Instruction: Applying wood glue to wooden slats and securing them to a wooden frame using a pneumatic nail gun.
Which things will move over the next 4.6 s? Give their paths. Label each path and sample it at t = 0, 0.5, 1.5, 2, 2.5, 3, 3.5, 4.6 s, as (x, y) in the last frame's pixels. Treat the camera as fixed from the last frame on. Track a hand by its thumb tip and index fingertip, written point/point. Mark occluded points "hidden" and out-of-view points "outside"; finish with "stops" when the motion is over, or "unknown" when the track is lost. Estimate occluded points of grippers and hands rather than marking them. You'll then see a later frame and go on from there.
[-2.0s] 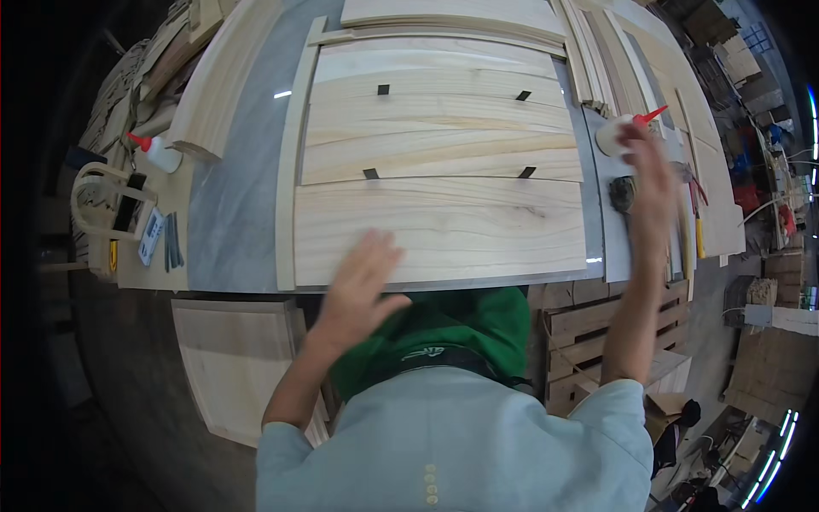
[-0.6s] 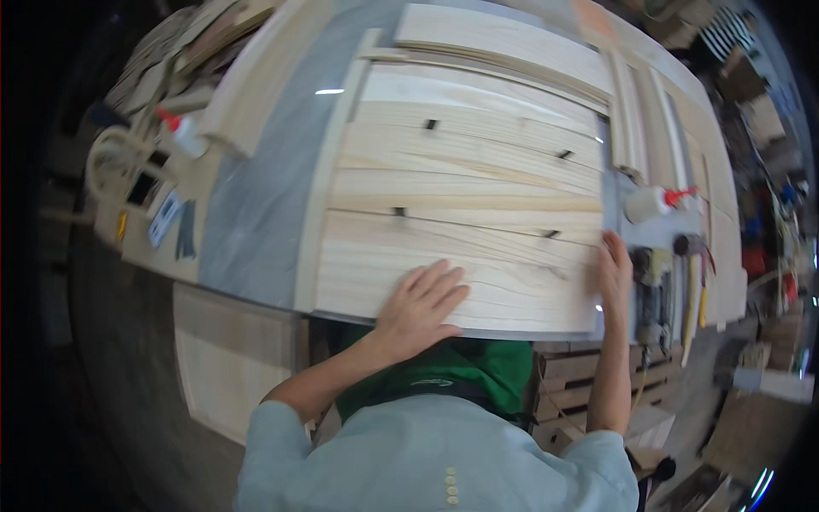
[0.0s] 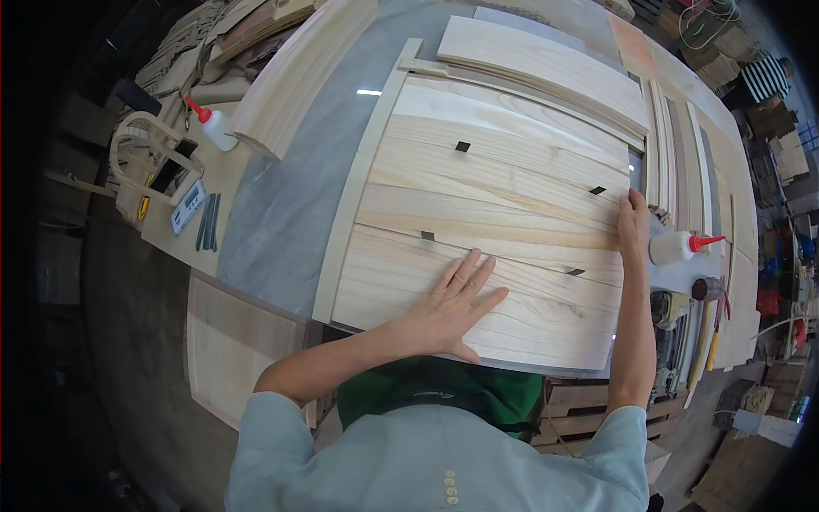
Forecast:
long pinkish wooden slat: hidden hidden hidden (311, 36) (309, 39) (312, 61) (519, 307) (516, 289)
left hand: (473, 360)/(502, 290) (467, 356)/(499, 298) (429, 289)/(428, 255) (276, 92)/(261, 83) (273, 84)/(265, 75) (290, 145)/(288, 120) (405, 302)/(421, 284) (411, 280)/(420, 259)
right hand: (624, 199)/(631, 189) (618, 235)/(627, 222) (609, 279)/(618, 266) (611, 284)/(621, 272) (612, 282)/(622, 270) (621, 291)/(632, 277) (629, 324)/(640, 311) (611, 337)/(615, 321)

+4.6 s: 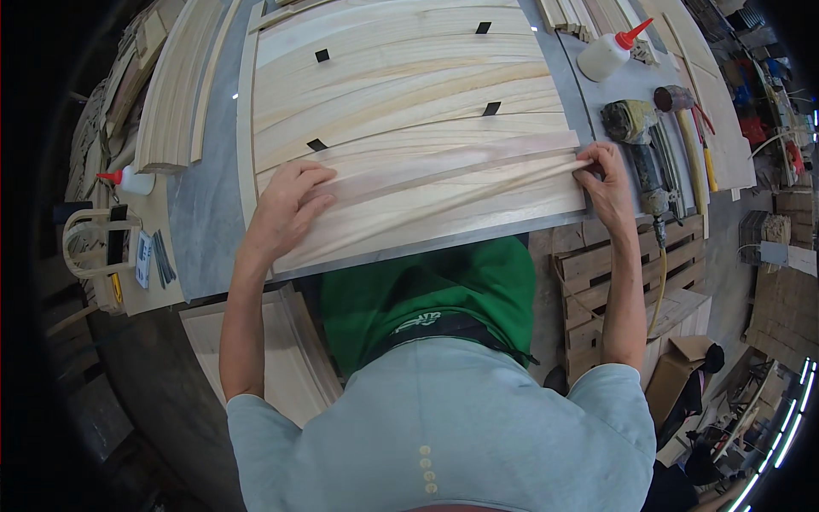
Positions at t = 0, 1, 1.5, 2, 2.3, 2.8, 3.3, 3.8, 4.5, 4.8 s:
long pale wooden slat: (448, 204) (450, 189) (441, 184) stops
pinkish-brown wooden slat: hidden hidden hidden hidden hidden hidden outside outside (438, 206) (440, 211)
left hand: (328, 201)/(327, 176) (360, 226)/(355, 184) (369, 232)/(366, 194) (371, 237)/(365, 199) unknown
right hand: (582, 176)/(579, 156) (571, 177)/(577, 139) (556, 111)/(559, 83) (577, 4)/(578, 5) (574, 15)/(578, 17) (583, 17)/(586, 22) (582, 11)/(586, 17) outside/(589, 7) (541, 204)/(533, 185) (547, 205)/(539, 186)

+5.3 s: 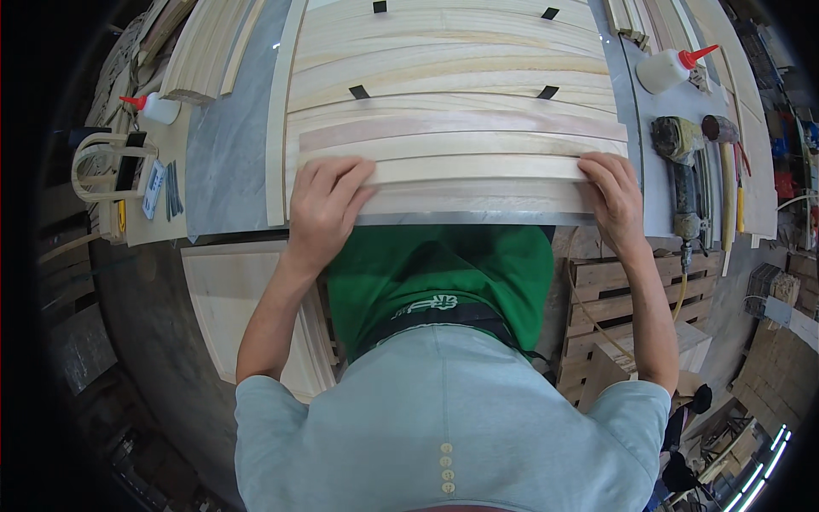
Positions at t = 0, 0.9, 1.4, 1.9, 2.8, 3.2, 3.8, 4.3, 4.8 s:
white glue bottle with red nozzle: (663, 70) (663, 70) (671, 66) (523, 166) (405, 79) (386, 83) (387, 82) (494, 85) (637, 122)
left hand: (364, 195)/(366, 169) (375, 212)/(376, 186) (392, 216)/(391, 179) (539, 188)/(517, 133) (325, 166)/(303, 132) (325, 165)/(302, 130) (328, 166)/(304, 132) (324, 169)/(301, 136) (315, 173)/(300, 140)
right hand: (588, 188)/(586, 166) (658, 99)/(688, 93) (653, 66)/(665, 58) (551, 212)/(577, 145) (437, 81)/(446, 60) (400, 83)/(417, 64) (398, 83)/(418, 64) (512, 86)/(517, 76) (643, 126)/(642, 114)

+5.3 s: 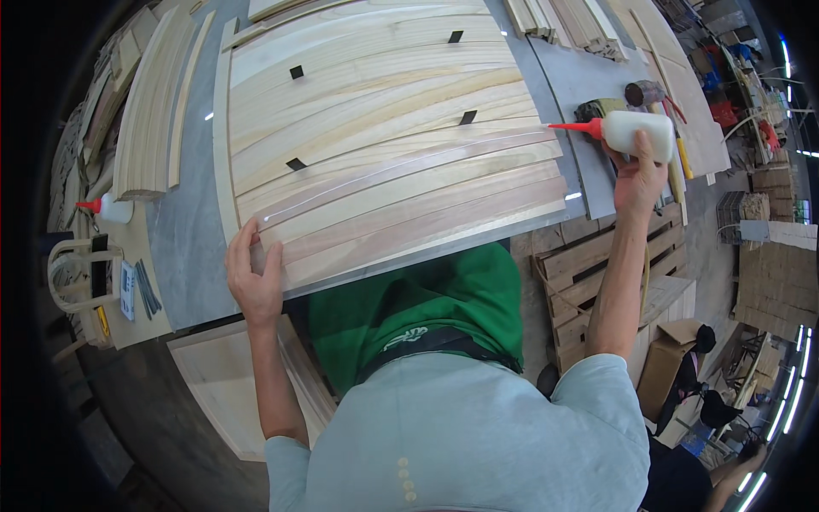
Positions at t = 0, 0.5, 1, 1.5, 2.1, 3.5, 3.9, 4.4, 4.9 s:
white glue bottle with red nozzle: (635, 134) (396, 143) (381, 150) (549, 137) (645, 147) (553, 153) (629, 159) (549, 153) (421, 159)
right hand: (639, 132)/(640, 119) (403, 149)/(404, 118) (372, 155)/(382, 129) (548, 140)/(550, 121) (647, 147)/(647, 131) (554, 153)/(555, 133) (627, 157)/(636, 143) (559, 163)/(547, 131) (408, 160)/(424, 135)

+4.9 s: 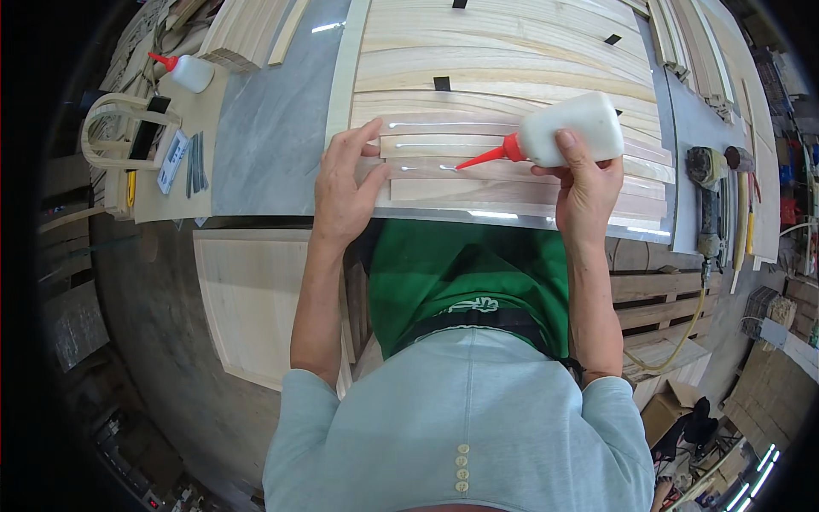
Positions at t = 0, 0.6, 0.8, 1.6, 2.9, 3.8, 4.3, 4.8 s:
white glue bottle with red nozzle: (568, 132) (623, 170) (555, 170) (565, 189) (735, 251) (703, 118) (718, 107) (718, 107)
left hand: (384, 172)/(379, 123) (382, 190)/(376, 142) stops
right hand: (562, 127)/(573, 112) (638, 173)/(626, 148) (579, 173)/(575, 143) (574, 203)/(594, 156) (724, 256)/(738, 244) (710, 120)/(708, 110) (675, 155)/(674, 152) (701, 131)/(694, 119)

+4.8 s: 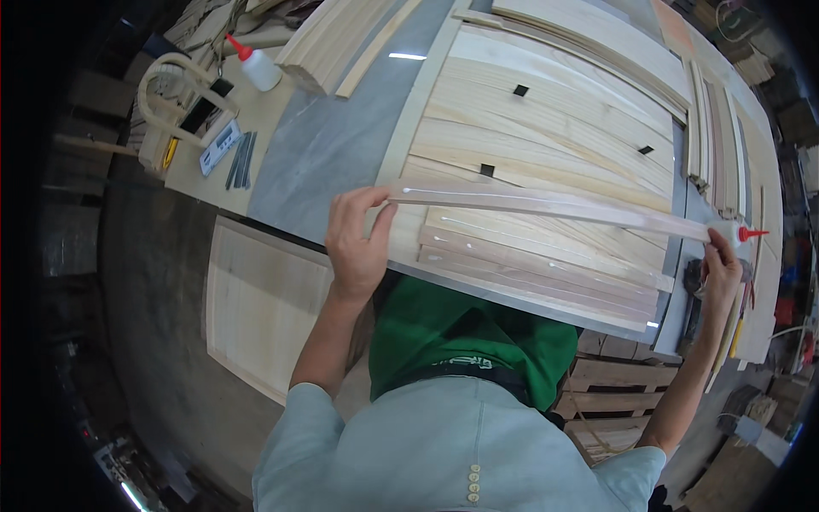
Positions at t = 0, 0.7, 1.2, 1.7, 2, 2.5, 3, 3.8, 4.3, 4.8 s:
pneumatic nail gun: (694, 292) (694, 292) (694, 292) (694, 292) (694, 292) (694, 292) (701, 302) (523, 0) (506, 11) (523, 8)
long pinkish wooden slat: (553, 204) (446, 152) (442, 148) (448, 150) (441, 152) (375, 163) (419, 152) (442, 171) stops
left hand: (387, 205)/(383, 188) (376, 281)/(375, 282) (383, 264)/(380, 266) (395, 262)/(384, 249) (455, 244)/(457, 214) (436, 65)/(438, 49) (458, 62)/(457, 52) (469, 65)/(468, 50) stops
right hand: (710, 244)/(707, 231) (483, 29)/(484, 28) (476, 36)/(480, 29) (473, 44)/(476, 33) (470, 44)/(474, 31) (480, 53)/(485, 44) (693, 316)/(716, 301) (514, 0)/(525, 5) (498, 6)/(510, 11) outside/(523, 4)

